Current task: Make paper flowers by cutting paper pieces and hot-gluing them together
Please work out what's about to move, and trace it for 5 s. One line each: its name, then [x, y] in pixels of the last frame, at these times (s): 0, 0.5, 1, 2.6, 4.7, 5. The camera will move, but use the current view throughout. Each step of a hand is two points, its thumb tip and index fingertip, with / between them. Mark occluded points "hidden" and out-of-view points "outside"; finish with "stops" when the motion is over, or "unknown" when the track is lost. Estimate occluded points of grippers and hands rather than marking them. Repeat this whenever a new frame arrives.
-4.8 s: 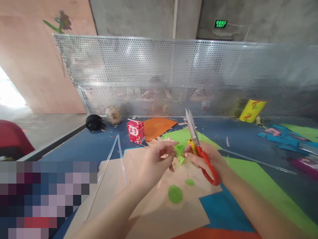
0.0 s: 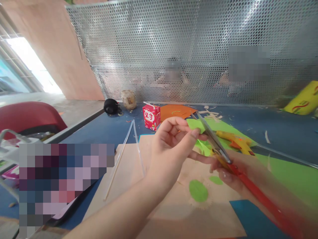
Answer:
red and yellow handled scissors: [230, 165] [229, 164] [230, 164] [229, 163] hidden [232, 134]
small green paper piece: [196, 126] [195, 126] [196, 125] [195, 124] [196, 134] hidden
jagged green paper scrap: [203, 147] [203, 146] [203, 146] [204, 146] [206, 138] [206, 138]
left hand: [199, 131]/[190, 127] [198, 130]/[189, 126] [195, 128]/[190, 128] [194, 126]/[190, 128] [195, 129]/[192, 133] [197, 153]/[199, 155]

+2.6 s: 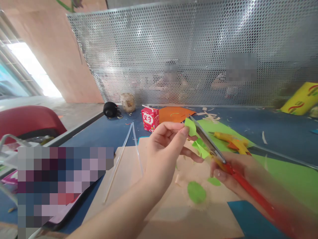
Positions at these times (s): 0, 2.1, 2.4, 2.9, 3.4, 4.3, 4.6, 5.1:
red and yellow handled scissors: [225, 164] hidden [229, 135] [228, 135] [228, 134] [212, 141] [214, 140] [217, 137]
small green paper piece: [190, 127] [193, 136] hidden hidden hidden hidden hidden hidden
jagged green paper scrap: [201, 147] [202, 139] stops
left hand: [190, 129]/[186, 131] [192, 132]/[189, 135] [194, 155]/[197, 156] [193, 157]/[192, 158] [222, 184]/[224, 165] [219, 184]/[221, 163] [213, 176]/[213, 154] [214, 177]/[215, 152]

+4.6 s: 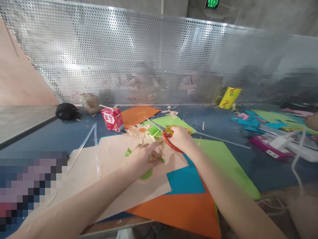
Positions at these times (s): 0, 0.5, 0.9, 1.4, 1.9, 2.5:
left hand: [160, 160]/[163, 143] [161, 161]/[164, 141] [161, 157]/[167, 144] [152, 142]/[153, 140] [145, 143]/[153, 145] [151, 138]/[152, 141]
right hand: [164, 134]/[170, 138] [164, 134]/[170, 136] [165, 135]/[171, 137] [160, 134]/[162, 134] [152, 144]/[154, 139] [154, 141]/[158, 137]

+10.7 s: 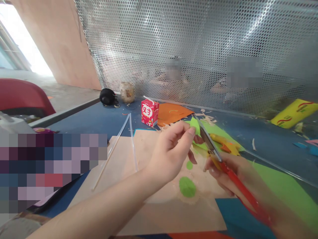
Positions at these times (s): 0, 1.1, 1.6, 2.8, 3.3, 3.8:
red and yellow handled scissors: [220, 162] [220, 161] [218, 157] [225, 143] [226, 145] [235, 147]
small green paper piece: [195, 127] [197, 129] [196, 131] [204, 149] [206, 150] [209, 150]
left hand: [196, 129]/[199, 143] [197, 130]/[198, 143] [195, 131]/[196, 143] [198, 152]/[200, 156] [202, 152]/[200, 156] [213, 152]/[208, 154]
right hand: [201, 169]/[211, 174] [202, 167]/[211, 173] [202, 162]/[211, 171] [207, 152]/[212, 149] [208, 151]/[211, 149] [208, 154]/[215, 151]

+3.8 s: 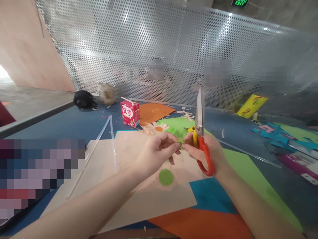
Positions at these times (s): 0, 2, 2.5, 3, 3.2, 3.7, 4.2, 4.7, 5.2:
red and yellow handled scissors: [200, 137] hidden hidden hidden [187, 153] stops
small green paper piece: [181, 143] [165, 126] [164, 125] [162, 125] [162, 124] [162, 124] [162, 123] [163, 123] [165, 124]
left hand: [182, 143]/[179, 146] [167, 126]/[160, 132] [166, 126]/[160, 131] [166, 125]/[159, 131] [167, 125]/[160, 131] [167, 124]/[159, 132] [166, 124]/[161, 130] [166, 124]/[168, 133] [168, 126]/[171, 134]

